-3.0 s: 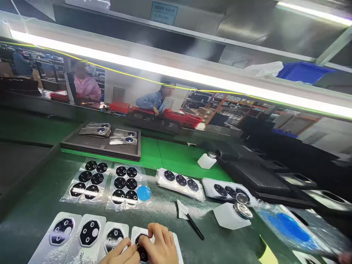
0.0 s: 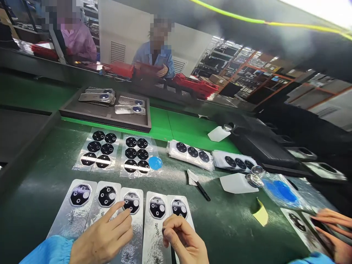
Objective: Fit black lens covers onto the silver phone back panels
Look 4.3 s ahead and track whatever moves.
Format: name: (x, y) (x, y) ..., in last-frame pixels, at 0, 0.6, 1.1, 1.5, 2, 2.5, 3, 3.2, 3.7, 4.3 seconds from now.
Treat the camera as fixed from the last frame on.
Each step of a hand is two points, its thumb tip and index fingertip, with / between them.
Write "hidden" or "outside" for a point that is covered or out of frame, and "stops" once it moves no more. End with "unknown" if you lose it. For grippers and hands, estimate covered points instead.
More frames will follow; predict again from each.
left hand: (126, 226)/(130, 231) (126, 226)/(129, 231) (128, 226)/(131, 228) (128, 228)/(130, 228) (128, 225)/(129, 227) (127, 225)/(129, 229) (126, 225)/(129, 229) (127, 226)/(129, 230) (127, 224)/(129, 231) (122, 217)/(128, 222)
right hand: (166, 224)/(166, 236) (156, 219)/(156, 223) (141, 208)/(136, 205) (141, 206)/(135, 207) (142, 204)/(135, 206) (142, 204)/(134, 207) (143, 204)/(134, 209) (143, 204)/(135, 209) (154, 199)/(152, 211) (144, 199)/(142, 190)

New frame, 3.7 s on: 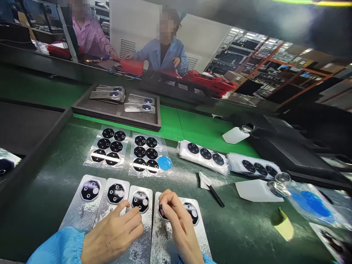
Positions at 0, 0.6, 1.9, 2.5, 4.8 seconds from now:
left hand: (135, 222)/(137, 229) (131, 215)/(136, 221) (132, 216)/(134, 219) (133, 215)/(134, 219) (105, 214)/(113, 219)
right hand: (164, 200)/(162, 212) (153, 199)/(151, 190) (144, 198)/(138, 200) (146, 197)/(138, 200) unknown

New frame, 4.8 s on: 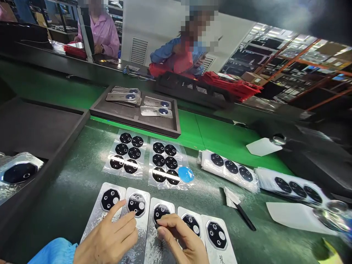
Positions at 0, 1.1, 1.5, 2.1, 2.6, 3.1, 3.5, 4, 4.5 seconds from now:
left hand: (130, 230)/(137, 234) (131, 232)/(135, 233) (131, 231)/(135, 232) (132, 231)/(135, 231) (131, 230)/(134, 234) (131, 229)/(133, 235) (131, 229)/(134, 234) (131, 230)/(134, 236) (126, 220)/(130, 225)

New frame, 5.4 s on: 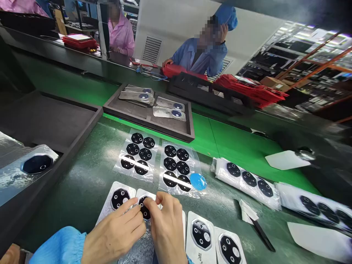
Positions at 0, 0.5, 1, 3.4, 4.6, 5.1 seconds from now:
left hand: (137, 223)/(138, 225) (136, 223)/(138, 225) (136, 222)/(138, 227) (109, 225)/(115, 229) stops
right hand: (154, 206)/(144, 204) (154, 205)/(143, 206) (154, 205)/(144, 207) (139, 222)/(138, 221) (127, 206)/(117, 210) (127, 205)/(118, 211)

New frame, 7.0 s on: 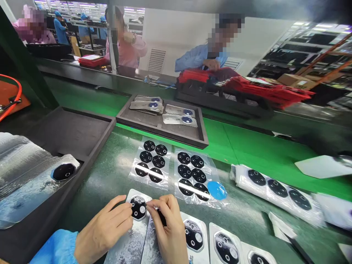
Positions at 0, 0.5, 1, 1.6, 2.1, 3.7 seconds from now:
right hand: (152, 205)/(148, 208) (149, 205)/(145, 209) (141, 203)/(134, 209) (139, 203)/(133, 209) (138, 203)/(133, 209) (244, 189)/(245, 181)

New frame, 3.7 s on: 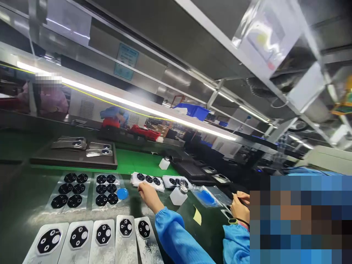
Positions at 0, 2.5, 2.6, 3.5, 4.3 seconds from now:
silver phone back panel: (75, 251) (83, 229) hidden hidden (92, 239)
right hand: (133, 191)/(135, 186) (126, 199)/(119, 198) (128, 199)/(121, 199) (118, 209)/(117, 197) (119, 208)/(115, 201)

